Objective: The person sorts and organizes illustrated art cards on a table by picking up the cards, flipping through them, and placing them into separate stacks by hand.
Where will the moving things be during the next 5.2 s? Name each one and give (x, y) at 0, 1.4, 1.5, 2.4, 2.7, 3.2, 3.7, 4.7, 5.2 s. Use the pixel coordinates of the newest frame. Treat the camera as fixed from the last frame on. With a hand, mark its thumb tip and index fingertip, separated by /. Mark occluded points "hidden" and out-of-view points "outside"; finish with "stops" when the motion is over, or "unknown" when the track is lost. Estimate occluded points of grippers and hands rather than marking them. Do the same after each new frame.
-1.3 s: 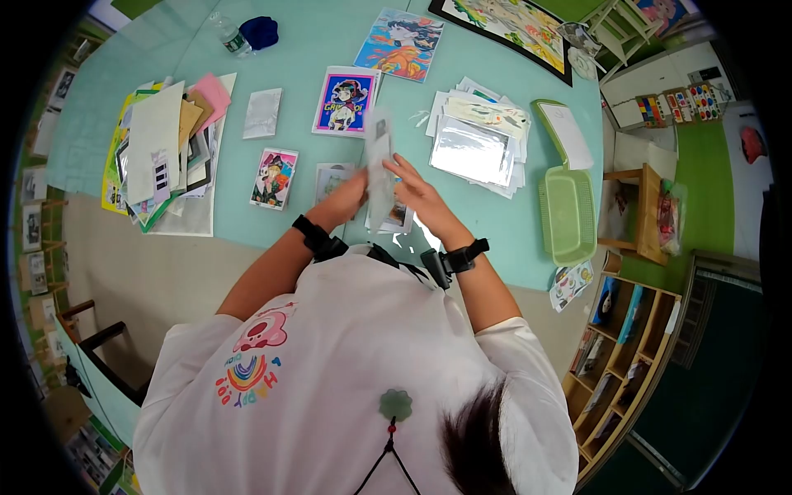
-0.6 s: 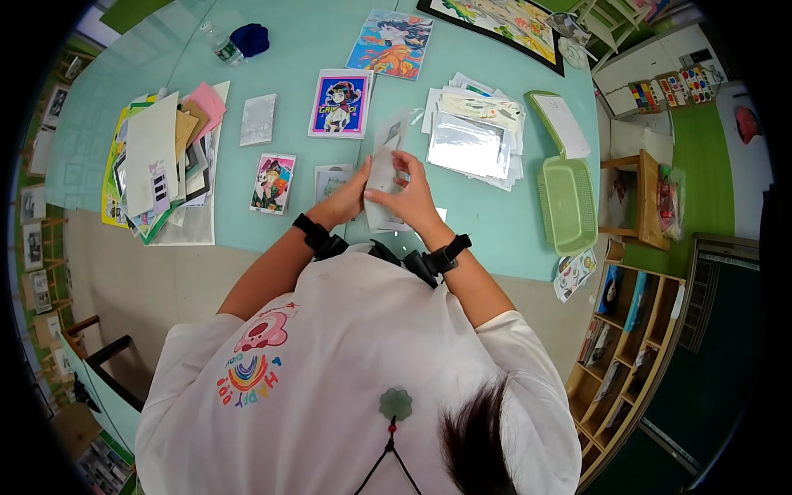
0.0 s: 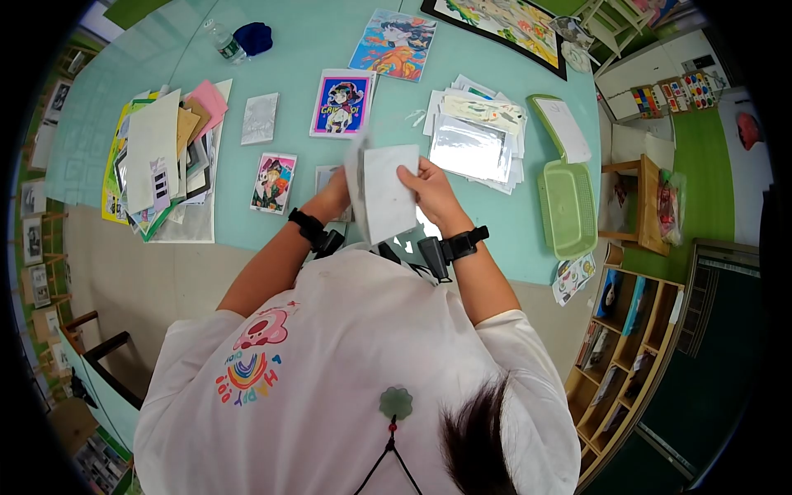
frog-hat child illustration card: (356, 186) (347, 112) (345, 105) stops
red and blue cartoon girl card: (391, 192) (432, 189) (432, 189) (432, 189) (430, 198) (407, 171) (266, 179) (241, 169) (241, 169)
left hand: (367, 162)/(381, 163) (315, 129)/(309, 120) (318, 129)/(308, 111) (323, 136)/(320, 116) (342, 179)/(346, 160) (271, 196)/(261, 179) (252, 200)/(250, 195) (244, 136)/(239, 128) (252, 143)/(245, 129)
right hand: (400, 169)/(396, 162) (362, 149)/(364, 146) (361, 136)/(363, 134) (451, 169)/(458, 167) (442, 223)/(461, 207) (434, 198)/(436, 201) (286, 198)/(294, 198) (281, 120)/(288, 120) (267, 117)/(272, 121)

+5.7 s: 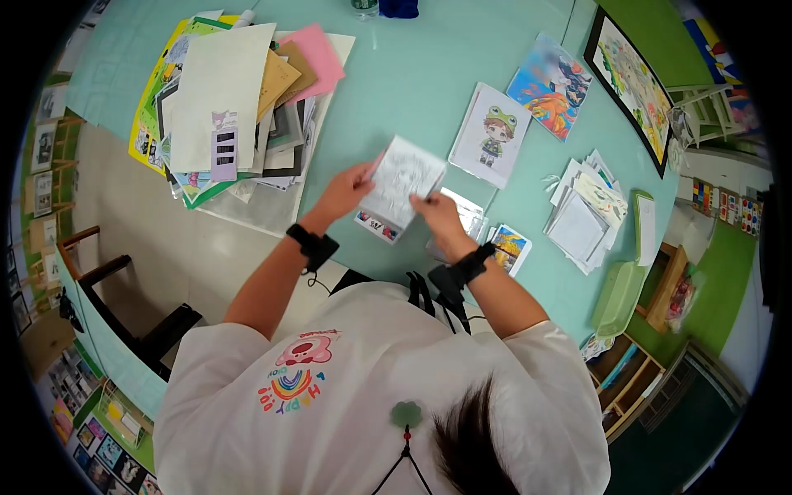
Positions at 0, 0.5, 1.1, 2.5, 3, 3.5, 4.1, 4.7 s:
small stack of cards with line-art top: (403, 181) (394, 200) (394, 196) stops
gray pencil sketch card: hidden hidden hidden (545, 261) (516, 257) (541, 256) (491, 264) (503, 248)
pink girl illustration card: hidden hidden hidden (545, 261) (507, 248) (474, 244) stops
left hand: (372, 187)/(376, 171) (372, 233)/(366, 193) (370, 232)/(370, 197) (549, 268)/(546, 258) (508, 269)/(509, 253) (463, 247)/(464, 235) (473, 267)/(480, 252) (460, 249)/(462, 241)
right hand: (413, 196)/(414, 200) (408, 210)/(421, 210) (425, 213)/(439, 204) (559, 300)/(562, 292) (530, 278)/(535, 284) (558, 277)/(560, 277) (503, 281)/(546, 257) (533, 262)/(539, 253)

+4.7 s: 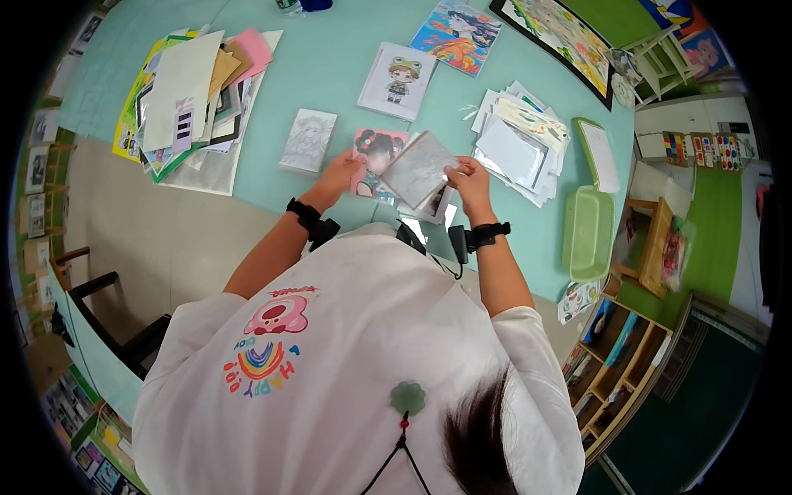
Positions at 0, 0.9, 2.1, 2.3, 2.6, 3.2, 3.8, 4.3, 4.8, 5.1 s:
gray pencil sketch card: (420, 170) (411, 181) (376, 165) stops
colorful sunset landscape card: hidden hidden (507, 146) (500, 149) (498, 159) (486, 167) (415, 171) (436, 186) (426, 193) (426, 193)
left hand: (362, 162)/(367, 159) (349, 166)/(345, 146) (364, 192)/(367, 167) (377, 192)/(384, 172) (396, 202)/(404, 185) (392, 214)/(397, 196) (398, 178)/(395, 164) (398, 196)/(391, 176) (409, 204)/(406, 181) (410, 199)/(411, 180)
right hand: (445, 169)/(453, 161) (435, 175)/(437, 169) (507, 171)/(524, 152) (502, 177)/(512, 157) (507, 179)/(512, 160) (501, 187)/(509, 166) (425, 211)/(429, 189) (446, 209)/(449, 211) (459, 199)/(465, 201) (511, 180)/(536, 183)

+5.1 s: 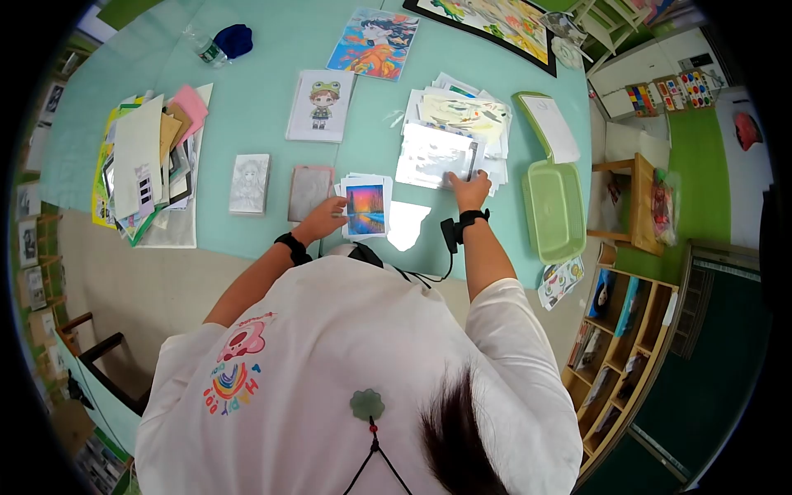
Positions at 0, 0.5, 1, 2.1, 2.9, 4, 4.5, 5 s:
blue-robed portrait card: (438, 165) (445, 166) (409, 187) (330, 211) (247, 180) stops
orange anime character card: hidden hidden hidden hidden hidden (449, 160) (447, 168) (477, 167)
left hand: (347, 220)/(346, 201) (385, 213)/(388, 198) (396, 185)/(398, 177) (308, 213)/(310, 202) (232, 194)/(225, 186) (263, 182)/(259, 161) (349, 197)/(354, 178) (371, 196)/(372, 179)
right hand: (450, 175)/(479, 172) (463, 184)/(471, 183) (440, 218)/(441, 214) (348, 187)/(347, 173) (264, 186)/(267, 189) (437, 169)/(440, 174) (446, 184)/(480, 182) (482, 181)/(489, 186)

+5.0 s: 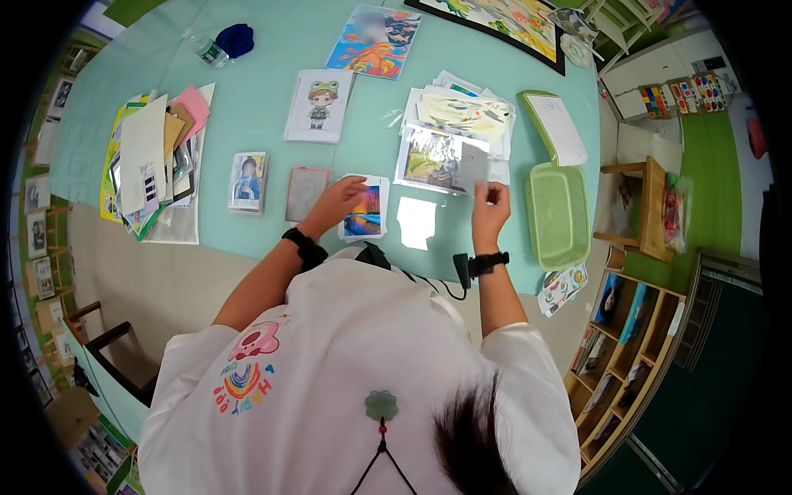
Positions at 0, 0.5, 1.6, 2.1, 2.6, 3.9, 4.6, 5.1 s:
orange anime character card: (474, 170) (345, 175) (252, 180) stops
yellow-dress girl illustration card: (436, 158) (436, 158) (436, 158) (436, 158) (440, 160) (363, 185) (338, 128) (318, 104)
left hand: (363, 198)/(365, 182) (322, 189)/(323, 171) (230, 205)/(228, 188) (237, 205)/(225, 188) (257, 199)/(255, 182) (328, 211)/(329, 199) (294, 172)/(286, 148) (294, 147)/(286, 121)
right hand: (478, 185)/(485, 190) (359, 211)/(373, 189) (259, 208)/(269, 204) (343, 180)/(344, 177) (456, 188)/(487, 185) (389, 212)/(389, 207) (364, 141)/(366, 143) (338, 113)/(349, 105)

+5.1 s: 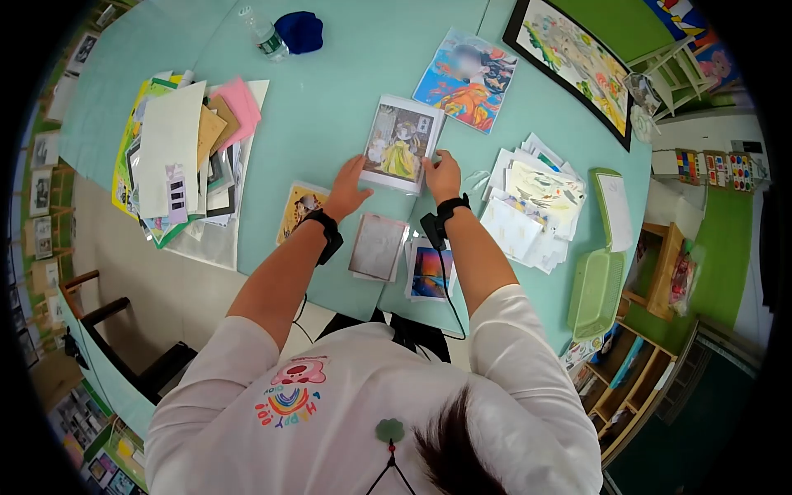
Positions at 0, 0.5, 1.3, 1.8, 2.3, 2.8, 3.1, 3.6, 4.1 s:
black-and-white anime girl card: hidden hidden (504, 240) (503, 254) (510, 282) (477, 281) (420, 301) (315, 237) (304, 222)
left hand: (369, 190)/(364, 158) (370, 191)/(364, 158) (430, 274)/(433, 245) (434, 299)/(437, 276) (423, 292)/(427, 269) (442, 285)/(443, 261) (398, 291)/(393, 258) (301, 248)/(292, 232) (289, 226)/(279, 211)
right hand: (424, 161)/(436, 154) (434, 175)/(449, 161) (519, 258)/(535, 239) (502, 273)/(511, 236) (518, 287)/(520, 287) (489, 282)/(485, 281) (455, 300)/(460, 298) (418, 284)/(423, 273) (387, 270)/(388, 262)

